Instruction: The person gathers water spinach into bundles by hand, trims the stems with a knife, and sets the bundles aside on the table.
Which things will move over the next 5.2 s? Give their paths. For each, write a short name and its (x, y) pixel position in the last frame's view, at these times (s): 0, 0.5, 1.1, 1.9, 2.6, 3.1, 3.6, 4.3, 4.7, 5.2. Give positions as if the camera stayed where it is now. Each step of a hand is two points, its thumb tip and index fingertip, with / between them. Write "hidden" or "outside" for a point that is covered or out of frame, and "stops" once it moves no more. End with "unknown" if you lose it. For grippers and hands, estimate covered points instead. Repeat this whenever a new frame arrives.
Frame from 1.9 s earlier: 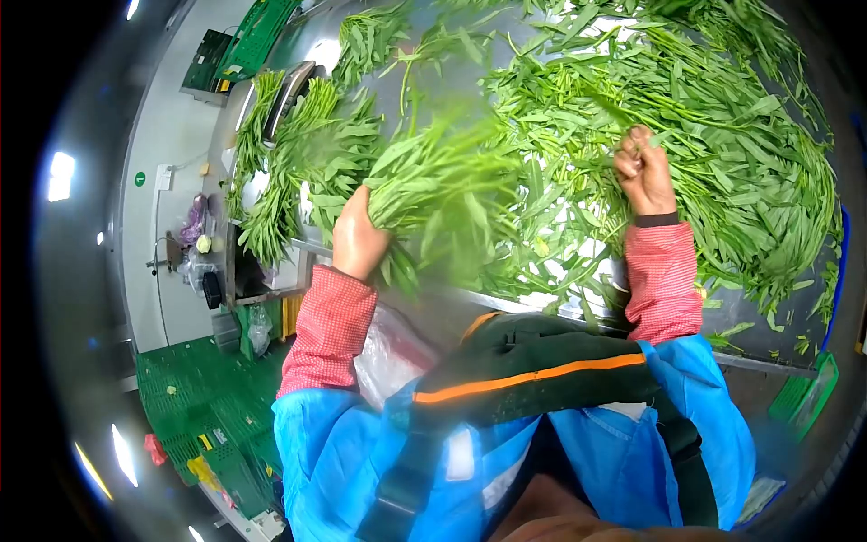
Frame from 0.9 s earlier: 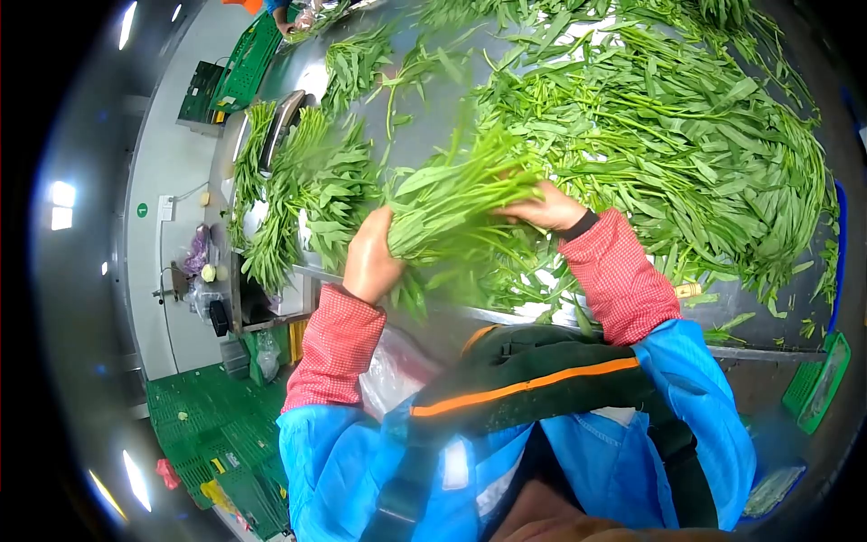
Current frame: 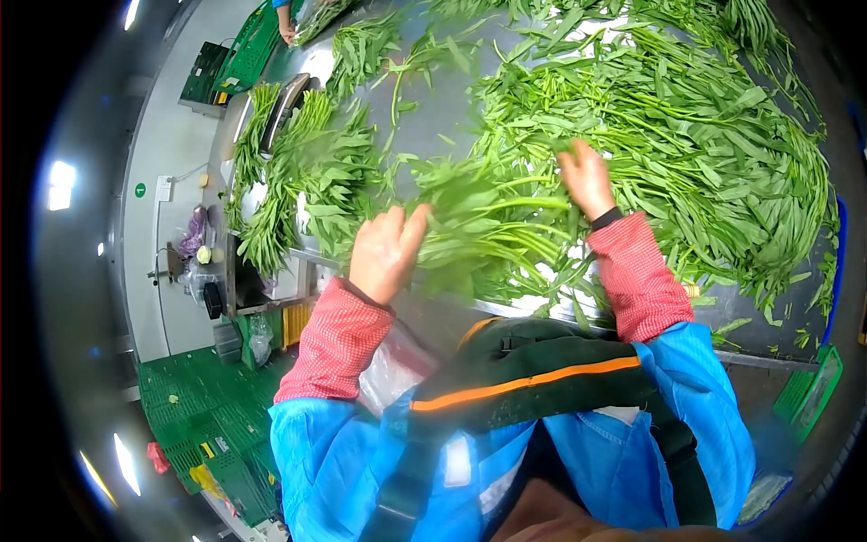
bunch of water spinach: (471, 228) (475, 231) (466, 233) (424, 234) (435, 257) (430, 261) (434, 261) (411, 255) (418, 251) (426, 259)
left hand: (403, 234)/(422, 207) (411, 229)/(430, 204) (393, 240)/(405, 204) (405, 260)/(415, 237) (420, 298)/(443, 291) (410, 300)/(439, 291) (409, 302)/(438, 290) (375, 306)/(385, 300) (398, 286)/(415, 281) (412, 298)/(434, 290)
right hand: (560, 153)/(568, 152) (490, 190)/(499, 179) (511, 170)/(503, 148) (519, 183)/(512, 147) (497, 197)/(492, 174) (555, 140)/(553, 145) (500, 196)/(507, 192) (531, 146)/(534, 147) (503, 192)/(484, 209) (506, 203)/(506, 205)

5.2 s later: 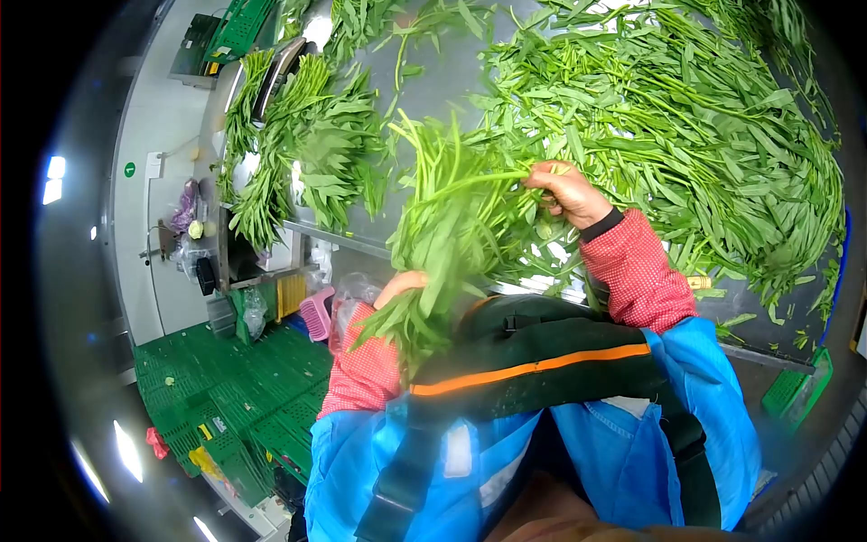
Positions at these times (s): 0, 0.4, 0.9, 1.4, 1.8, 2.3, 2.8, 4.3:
bunch of water spinach: (436, 237) (419, 237) (454, 217) (394, 165) (415, 165) (415, 171) (388, 181) (426, 219)
left hand: (419, 279)/(443, 270) (404, 283)/(431, 269) (389, 246)/(394, 209) (339, 212)/(338, 173) (359, 209)/(351, 177) (384, 206)/(372, 182) (377, 212)/(376, 191) (405, 250)/(405, 218)
right hand: (525, 179)/(525, 181) (598, 123)/(586, 118) (519, 141)/(518, 135) (553, 166)/(559, 137) (495, 137)/(500, 101) (471, 150)/(478, 137) (559, 165)/(571, 146) (540, 109)/(539, 115)

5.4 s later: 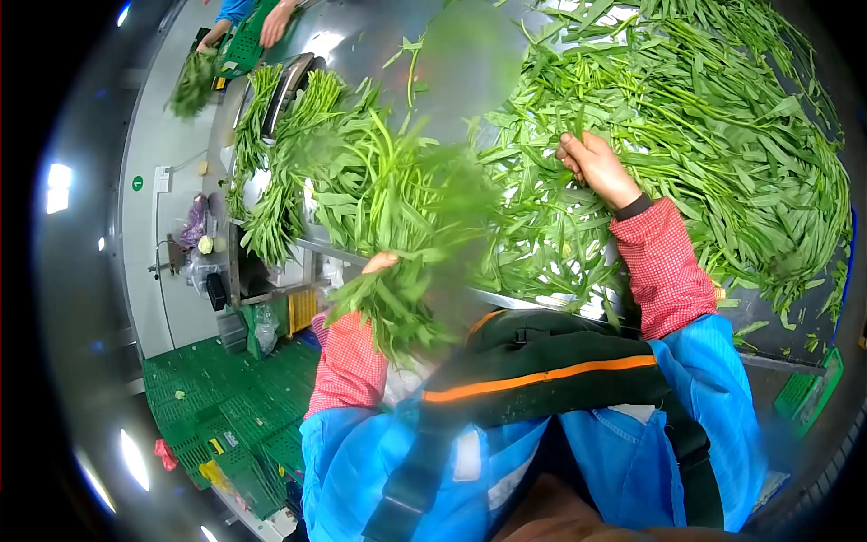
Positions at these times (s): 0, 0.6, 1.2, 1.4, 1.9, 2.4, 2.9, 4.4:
bunch of water spinach: (400, 230) (405, 232) (408, 218) (405, 213) (393, 205) (380, 203) (377, 214) (420, 220)
left hand: (392, 254)/(418, 263) (380, 264)/(408, 266) (368, 248)/(403, 242) (363, 237)/(400, 227) (369, 226)/(405, 215) (365, 228)/(380, 224) (368, 229)/(382, 241) (413, 261)/(432, 242)
right hand: (563, 134)/(564, 156) (484, 146)/(496, 161) (449, 161)/(449, 148) (506, 142)/(507, 131) (475, 167)/(469, 174) (597, 157)/(592, 167) (510, 185)/(510, 187) (487, 181)/(500, 163)

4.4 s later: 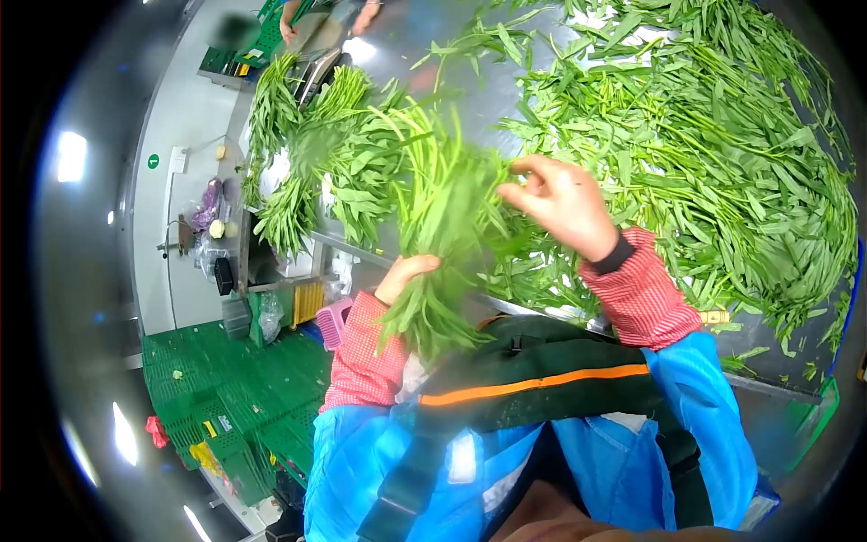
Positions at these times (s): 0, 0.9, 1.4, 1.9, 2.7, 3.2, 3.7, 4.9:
bunch of water spinach: (440, 224) (456, 239) (473, 246) (378, 218) (512, 225) (528, 228) (524, 206) (488, 208)
left hand: (431, 264)/(450, 246) (443, 281)/(449, 235) (451, 297)/(464, 249) (362, 241)/(386, 237) (493, 284)/(483, 237) (498, 288)/(488, 217) (538, 236)/(497, 172) (513, 220)/(505, 198)
right hand: (511, 191)/(524, 175) (543, 177)/(547, 173) (542, 131)/(540, 123) (568, 196)/(575, 171) (560, 148)/(507, 158) (573, 153)/(531, 159) (546, 145)/(517, 147) (472, 232)/(474, 162)

